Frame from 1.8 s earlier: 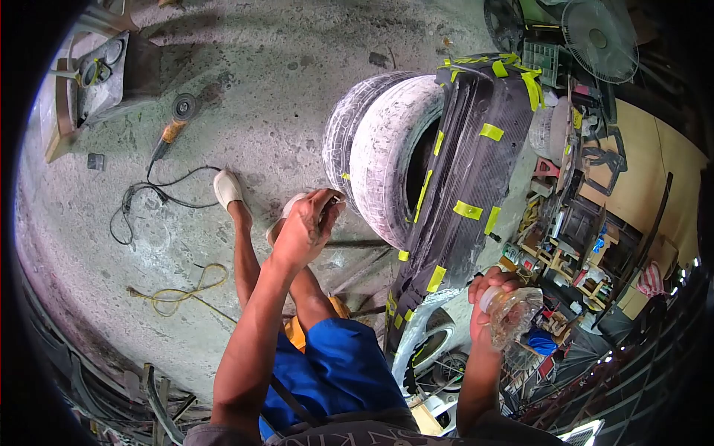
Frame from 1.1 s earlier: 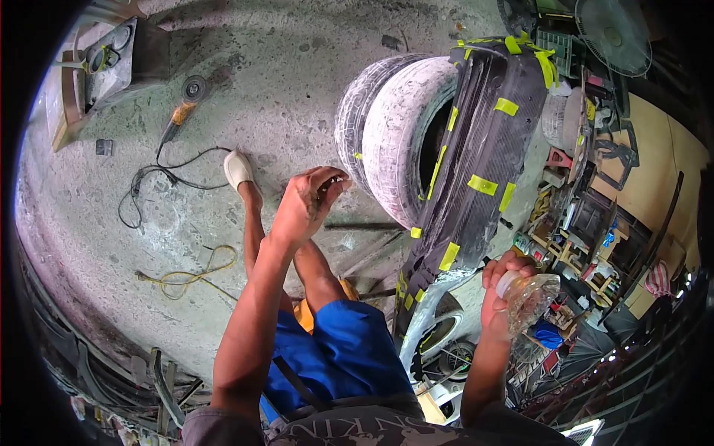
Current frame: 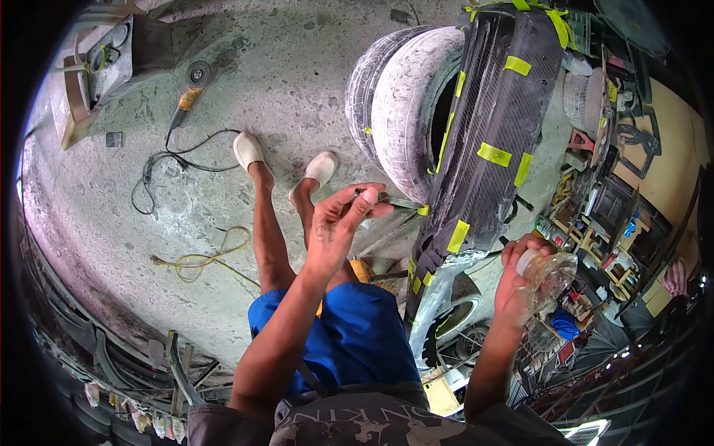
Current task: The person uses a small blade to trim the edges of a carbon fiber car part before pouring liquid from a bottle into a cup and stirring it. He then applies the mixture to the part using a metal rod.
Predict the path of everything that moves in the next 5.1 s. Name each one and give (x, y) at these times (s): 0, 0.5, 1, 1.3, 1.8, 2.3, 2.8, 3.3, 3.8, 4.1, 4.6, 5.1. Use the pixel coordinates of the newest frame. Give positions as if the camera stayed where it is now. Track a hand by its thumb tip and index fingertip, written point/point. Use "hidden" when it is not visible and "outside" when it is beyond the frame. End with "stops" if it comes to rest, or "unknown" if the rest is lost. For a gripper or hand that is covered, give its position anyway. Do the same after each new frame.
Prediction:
clear plastic cup cut from a bottle: (547, 279) (548, 276) (541, 252) (540, 252) (526, 263) (500, 377) outside outside hidden hidden hidden outside
flat metal blade: (390, 201) (395, 197) (397, 201) (400, 196) (365, 200) outside hidden hidden hidden hidden hidden hidden
left hand: (372, 191)/(382, 187) (385, 190)/(393, 185) (388, 189)/(394, 186) (392, 186)/(397, 182) (342, 188)/(359, 180) unknown
right hand: (521, 291)/(541, 248) (535, 285)/(538, 243) (511, 259)/(538, 223) (514, 254)/(539, 226) (518, 273)/(522, 235) (491, 378)/(536, 352) outside outside unknown

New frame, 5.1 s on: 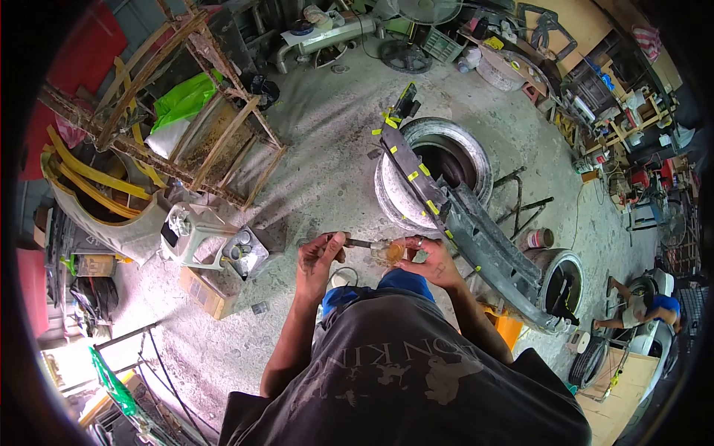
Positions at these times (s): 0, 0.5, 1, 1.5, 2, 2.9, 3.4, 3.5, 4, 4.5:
clear plastic cup cut from a bottle: (389, 253) (396, 256) (412, 282) (443, 322) (474, 364) (477, 375) (481, 373) (480, 372) (484, 372) (488, 372)
flat metal blade: (359, 243) (372, 243) (395, 264) (434, 306) (468, 354) (482, 369) (475, 373) (479, 369) (480, 371) (487, 365)
left hand: (343, 238)/(350, 240) (353, 237)/(359, 236) (379, 255)/(381, 251) (424, 296)/(422, 293) (463, 346)/(461, 344) (476, 365)/(474, 360) (473, 365)/(471, 363) (474, 364)/(472, 360) (477, 364)/(476, 361) (479, 363)/(479, 358)
right hand: (400, 263)/(397, 244) (406, 267)/(404, 247) (420, 297)/(420, 277) (447, 335)/(451, 315) (478, 373)/(480, 358) (484, 380)/(482, 366) (492, 377)/(485, 365) (491, 377)/(483, 366) (496, 375)/(487, 364) (498, 374)/(490, 364)

